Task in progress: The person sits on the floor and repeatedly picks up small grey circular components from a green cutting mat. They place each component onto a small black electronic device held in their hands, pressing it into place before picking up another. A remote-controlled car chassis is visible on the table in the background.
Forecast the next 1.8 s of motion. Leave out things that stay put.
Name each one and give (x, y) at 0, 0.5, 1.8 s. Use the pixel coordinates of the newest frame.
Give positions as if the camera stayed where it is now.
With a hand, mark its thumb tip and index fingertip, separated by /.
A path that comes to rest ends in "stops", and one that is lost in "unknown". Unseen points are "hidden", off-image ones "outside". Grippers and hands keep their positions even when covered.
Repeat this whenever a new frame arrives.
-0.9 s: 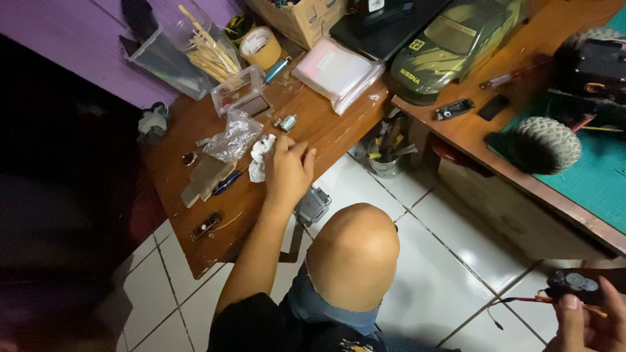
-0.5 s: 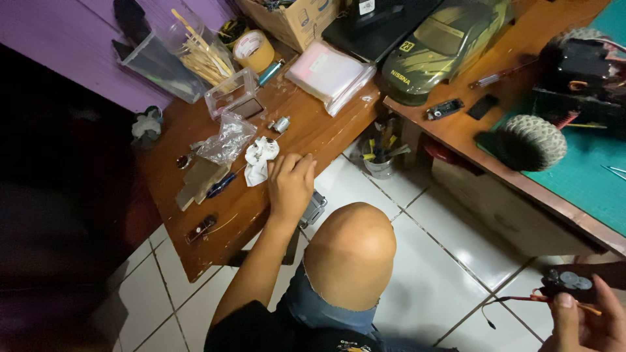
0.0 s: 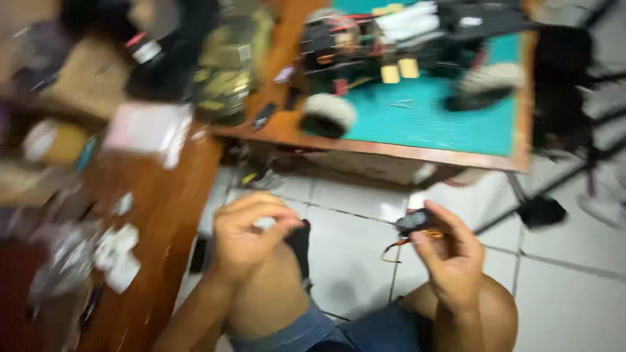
small black servo with orange wires: (417, 222) (469, 263) (446, 264)
small grey gear: (265, 224) (458, 262) (437, 260)
left hand: (288, 218)/(287, 213) (451, 278)/(444, 264) (431, 274)/(426, 265)
right hand: (415, 233)/(428, 204) (454, 275)/(470, 242) (444, 280)/(453, 252)

